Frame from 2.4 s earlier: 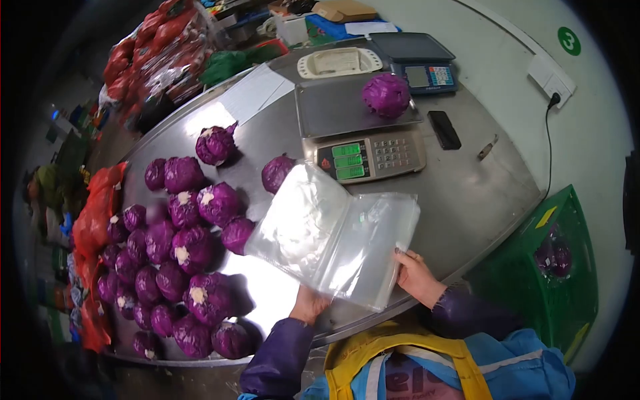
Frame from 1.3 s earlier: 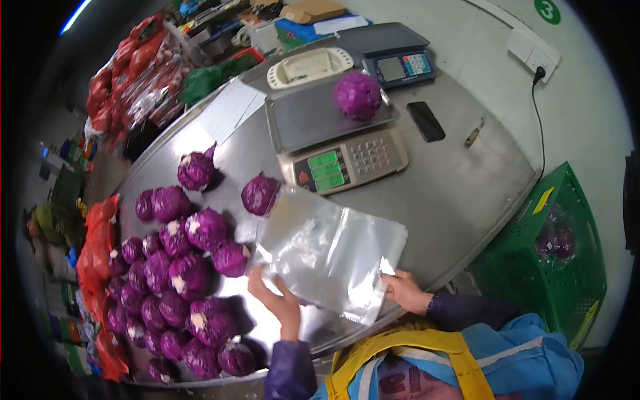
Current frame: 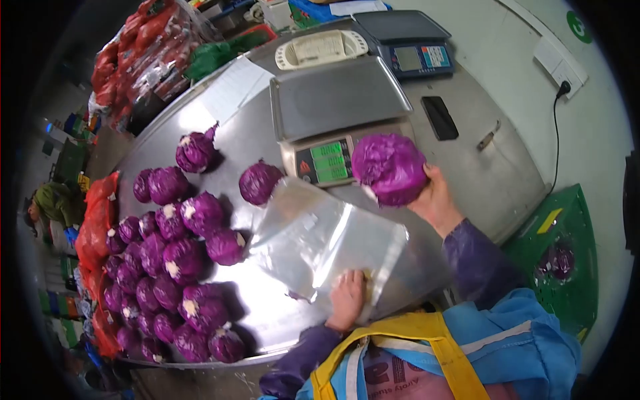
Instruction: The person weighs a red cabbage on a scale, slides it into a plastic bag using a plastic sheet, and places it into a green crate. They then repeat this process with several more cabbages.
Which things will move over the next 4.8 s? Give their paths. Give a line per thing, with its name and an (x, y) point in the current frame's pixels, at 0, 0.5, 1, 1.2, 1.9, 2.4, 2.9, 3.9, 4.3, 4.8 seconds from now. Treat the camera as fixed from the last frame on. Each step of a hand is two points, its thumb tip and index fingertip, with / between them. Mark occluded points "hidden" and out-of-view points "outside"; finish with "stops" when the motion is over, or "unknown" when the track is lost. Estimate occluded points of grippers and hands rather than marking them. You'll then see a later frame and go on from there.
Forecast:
red cabbage: (389, 169) (432, 250) (376, 300) (370, 298) (397, 292) (432, 274) (434, 265) (424, 288) (433, 289) (459, 272)
stack of clear plastic bags: (328, 245) (322, 246) (314, 247) stops
clear plastic bag: hidden hidden (346, 251) (342, 252) (372, 256) (416, 248) (418, 244) (423, 275) (436, 281) (462, 269)
left hand: (364, 283)/(361, 278) (357, 279)/(355, 274) (346, 285)/(348, 276) (332, 281)/(336, 276) (366, 262)/(371, 258) (433, 269)/(440, 260) (438, 266)/(444, 257) (380, 240)/(384, 230) (392, 258)/(393, 242) (420, 248)/(423, 241)
right hand: (425, 162)/(403, 154) (465, 252)/(442, 238) (412, 296)/(386, 278) (404, 290)/(380, 273) (421, 296)/(412, 267) (453, 270)/(440, 259) (461, 265)/(448, 262) (476, 286)/(485, 290) (466, 283)/(467, 287) (480, 291)/(480, 298)

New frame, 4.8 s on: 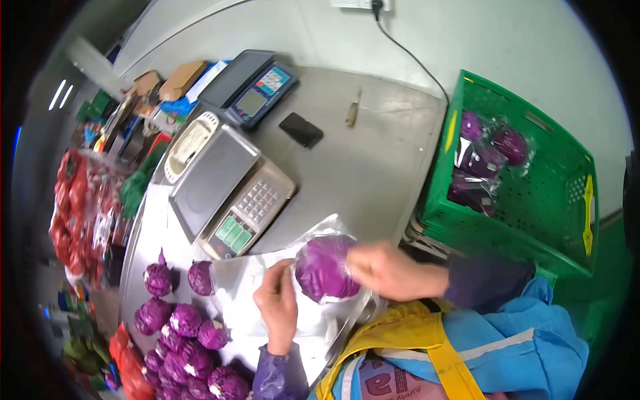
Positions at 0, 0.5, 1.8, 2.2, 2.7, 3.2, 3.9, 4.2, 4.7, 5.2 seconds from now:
red cabbage: (328, 268) (323, 262) (343, 250) (337, 263) (337, 271) (337, 261) (327, 264) (318, 265) (308, 277) (321, 237)
clear plastic bag: (325, 265) (320, 266) (342, 264) (338, 275) (332, 284) (335, 276) (324, 283) (320, 282) (312, 288) (331, 245)
left hand: (278, 271)/(281, 263) (265, 269)/(264, 258) (308, 299)/(299, 295) (309, 304)/(320, 308) (300, 308)/(302, 308) (292, 303)/(296, 300) (241, 316)/(264, 331) (238, 324)/(262, 331) (244, 298)/(254, 326) (271, 275)/(285, 292)
right hand: (347, 276)/(362, 279) (360, 235)/(371, 249) (348, 250)/(355, 247) (336, 267)/(345, 274) (330, 289)/(340, 295) (343, 253)/(352, 259) (330, 243)/(333, 242) (338, 255)/(339, 258) (322, 246)/(333, 256) (336, 211)/(350, 220)

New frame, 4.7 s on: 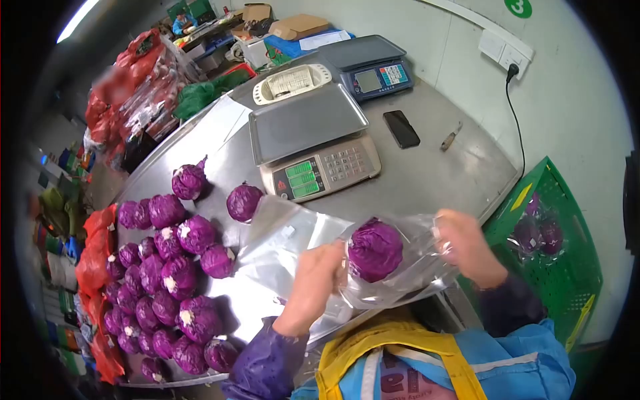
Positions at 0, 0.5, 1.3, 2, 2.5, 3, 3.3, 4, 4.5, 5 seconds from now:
red cabbage: (375, 250) (390, 224) (376, 245) stops
clear plastic bag: (392, 258) (409, 232) (382, 277) (387, 270) (390, 271) (384, 275) (386, 283) (398, 291) (395, 287) (376, 274)
left hand: (337, 234)/(331, 267) (363, 228)/(363, 250) (375, 329)/(378, 333) (215, 314)/(196, 304) (257, 326)/(243, 312) (356, 330)/(366, 330) (362, 333)/(371, 333) (350, 346)/(357, 338) (363, 326)/(371, 311) (335, 292)/(346, 288)
right hand: (440, 221)/(446, 233) (443, 203)/(451, 216) (406, 313)/(404, 303) (371, 334)/(371, 329) (364, 334)/(362, 324) (373, 322)/(374, 318) (374, 340)/(375, 333) (490, 381)/(488, 377) (424, 306)/(421, 303) (409, 299)/(405, 299)

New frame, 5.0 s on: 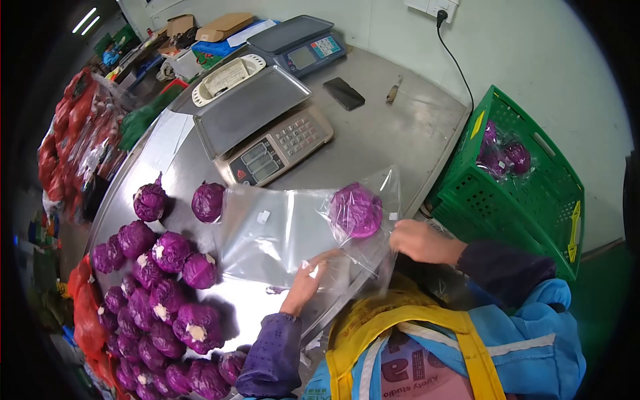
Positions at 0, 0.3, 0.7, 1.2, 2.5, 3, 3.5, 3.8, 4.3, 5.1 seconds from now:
red cabbage: (356, 211) (357, 223) (360, 223) (358, 224) hidden hidden hidden hidden hidden hidden
large red cabbage: (199, 327) (199, 327) (199, 327) (199, 327) (199, 327) (199, 327) (216, 325) (234, 324) (243, 323) (417, 218)
left hand: (325, 258)/(335, 253) (305, 226)/(323, 243) (321, 222)/(325, 238) (343, 203)/(346, 203) (433, 188)/(430, 188) (243, 296)/(228, 291) (202, 343)/(191, 342) (209, 341)/(207, 331) (202, 344)/(209, 327) (333, 254)/(323, 249)
right hand: (402, 241)/(398, 242) (400, 201)/(402, 205) (386, 196)/(389, 205) (386, 203)/(379, 191) (534, 190)/(535, 190) (497, 117)/(496, 107) (256, 282)/(240, 264) (231, 325)/(234, 299) (240, 312)/(238, 293) (433, 194)/(413, 199)

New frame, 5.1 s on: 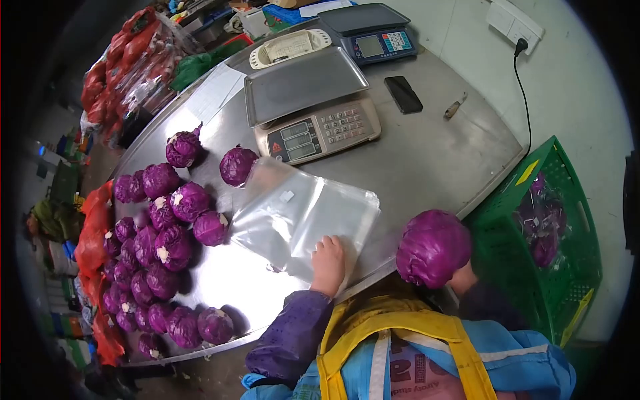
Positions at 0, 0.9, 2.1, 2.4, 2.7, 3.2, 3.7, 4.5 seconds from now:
large red cabbage: (434, 248) (393, 269) (347, 263) (335, 267) (315, 289) (317, 260) (289, 267) (245, 293)
stack of clear plastic bags: (305, 222) (303, 219) (270, 217) (250, 221) (265, 221) (235, 243) stops
left hand: (341, 254)/(333, 245) (329, 250)/(325, 247) (306, 253)/(307, 243) (295, 266)/(298, 257) (261, 264)/(265, 258) (303, 291)/(312, 277) (321, 294)/(325, 274) (324, 288)/(312, 261)
right hand: (457, 231)/(437, 229) (417, 237)/(395, 240) (361, 237)/(341, 243) (347, 240)/(330, 247) (316, 260)/(310, 266) (311, 236)/(297, 246) (278, 241)/(269, 251) (266, 284)/(256, 262)

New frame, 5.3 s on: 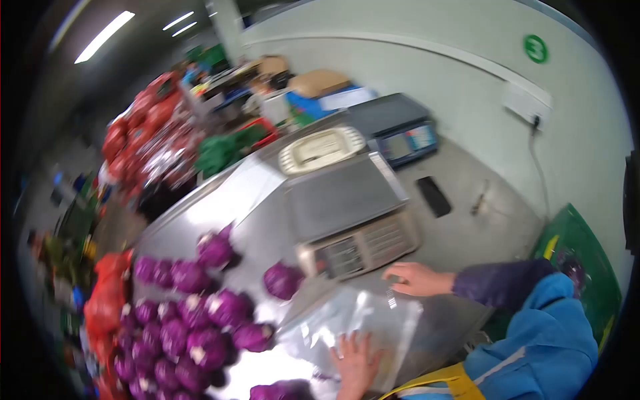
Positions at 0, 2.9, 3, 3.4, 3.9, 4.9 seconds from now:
stack of clear plastic bags: (350, 335) (334, 319) stops
yellowish translucent plastic sheet: hidden hidden hidden (439, 118) (456, 76) (434, 308)

